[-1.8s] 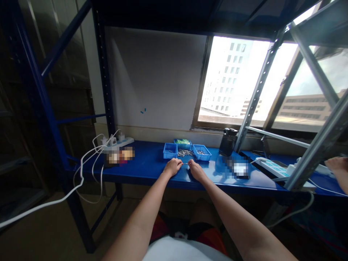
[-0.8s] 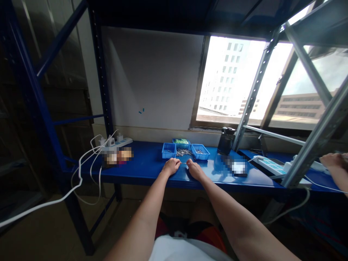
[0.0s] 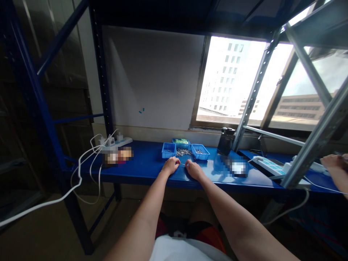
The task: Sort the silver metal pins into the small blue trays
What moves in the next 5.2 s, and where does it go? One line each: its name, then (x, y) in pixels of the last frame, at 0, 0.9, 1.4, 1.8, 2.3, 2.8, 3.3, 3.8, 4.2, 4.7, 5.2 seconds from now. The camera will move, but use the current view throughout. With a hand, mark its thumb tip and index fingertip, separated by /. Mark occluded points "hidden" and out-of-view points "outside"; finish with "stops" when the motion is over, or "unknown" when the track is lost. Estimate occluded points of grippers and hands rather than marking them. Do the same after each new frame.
silver metal pin: (183, 164) (183, 164) (193, 152) (189, 154) hidden hidden hidden hidden hidden (184, 160) (184, 159)
right hand: (187, 165)/(186, 165) (186, 164)/(185, 167) (195, 152)/(195, 155) (191, 155)/(191, 156) (191, 158)/(194, 160) (192, 158)/(194, 158) (193, 158)/(194, 159) (193, 158)/(194, 160) (193, 158)/(194, 160) (187, 160)/(185, 161) (186, 160)/(185, 160)

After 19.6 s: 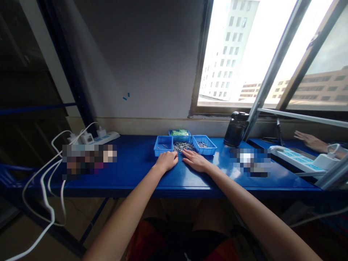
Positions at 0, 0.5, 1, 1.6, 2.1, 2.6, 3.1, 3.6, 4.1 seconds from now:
right hand: (183, 159)/(181, 151) (183, 158)/(181, 153) (183, 156)/(180, 151) (183, 155)/(181, 149) (184, 156)/(183, 152) (187, 155)/(186, 152) (187, 154)/(187, 155) (188, 152)/(187, 154) (187, 157)/(186, 157)

